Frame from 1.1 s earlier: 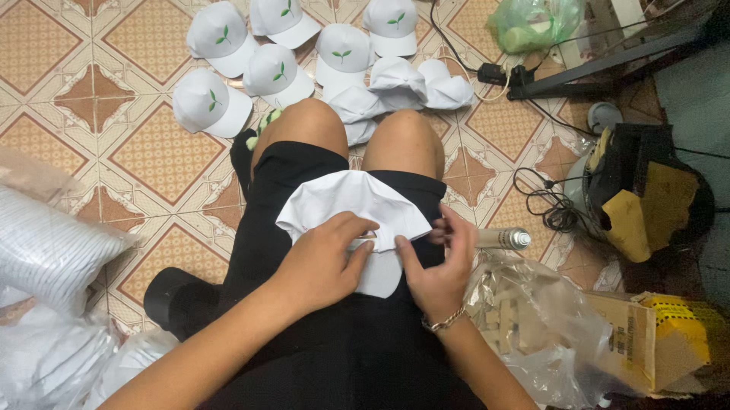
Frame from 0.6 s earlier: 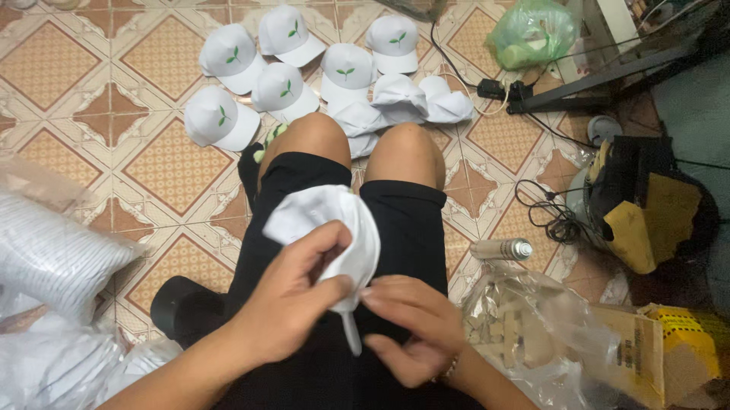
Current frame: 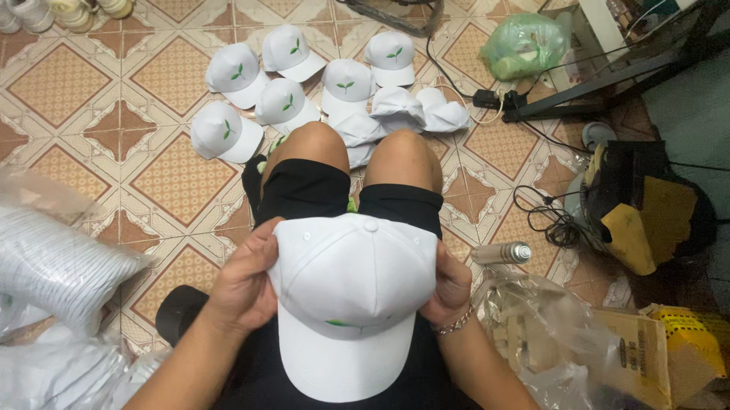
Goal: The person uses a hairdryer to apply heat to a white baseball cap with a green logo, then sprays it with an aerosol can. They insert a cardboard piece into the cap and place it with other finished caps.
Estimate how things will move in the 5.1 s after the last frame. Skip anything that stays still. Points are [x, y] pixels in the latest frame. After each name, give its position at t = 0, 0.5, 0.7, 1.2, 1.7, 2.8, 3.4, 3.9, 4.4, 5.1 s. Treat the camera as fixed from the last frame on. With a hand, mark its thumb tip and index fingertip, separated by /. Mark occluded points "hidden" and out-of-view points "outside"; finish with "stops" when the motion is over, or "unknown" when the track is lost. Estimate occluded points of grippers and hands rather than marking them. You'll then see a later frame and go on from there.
white cap with green logo: [351, 294] [357, 306] [361, 301] [371, 261] [403, 131] [368, 105] stops
plastic bag of stacked white caps: [63, 262] [63, 262] [63, 262] [63, 262] [63, 262] [63, 262] [29, 269] [82, 250] [142, 247] [118, 239]
left hand: [274, 240]/[296, 231] [263, 265]/[333, 261] [273, 254]/[333, 253] [301, 188]/[344, 205] [205, 155]/[199, 146] [150, 218]/[150, 215] [50, 241]/outside [99, 265]/[19, 263] [148, 283]/[106, 241] [121, 218]/[108, 227]
right hand: [441, 243]/[405, 233] [448, 275]/[384, 266] [465, 262]/[403, 251] [428, 230]/[389, 233] [429, 118]/[410, 117] [363, 115]/[364, 116] unknown

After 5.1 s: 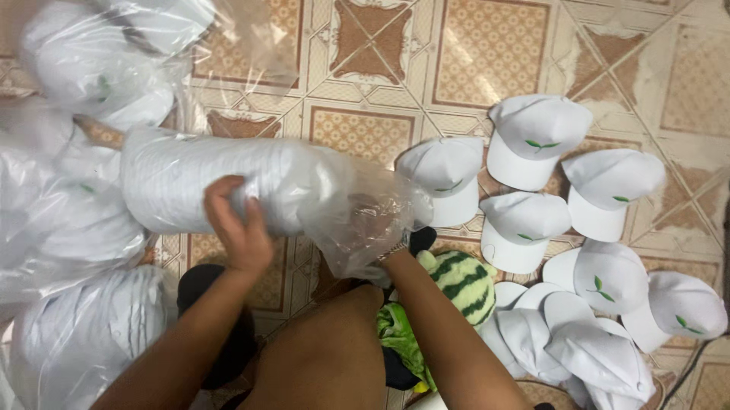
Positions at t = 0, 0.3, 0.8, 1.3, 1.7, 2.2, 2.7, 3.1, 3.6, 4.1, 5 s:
plastic bag of stacked white caps: [240, 186] [240, 192] [228, 193] [229, 202] [232, 203] [226, 190] [235, 186] [231, 173] [275, 155] stops
small bunch of nested white caps: hidden hidden hidden hidden [287, 186] [309, 172] [377, 214] [577, 342] outside outside outside
left hand: [256, 197]/[240, 178] [174, 191]/[128, 197] [115, 188]/[132, 196] [115, 201]/[144, 212] [115, 203]/[143, 217] [135, 195]/[102, 189] [291, 218]/[315, 176] [305, 187]/[304, 126] outside outside outside
right hand: [333, 195]/[328, 198] [307, 183]/[313, 178] [279, 200]/[283, 179] [272, 202]/[282, 175] [282, 202]/[288, 169] [313, 210]/[300, 171] [365, 225]/[356, 181] [511, 377]/[551, 355] outside outside outside

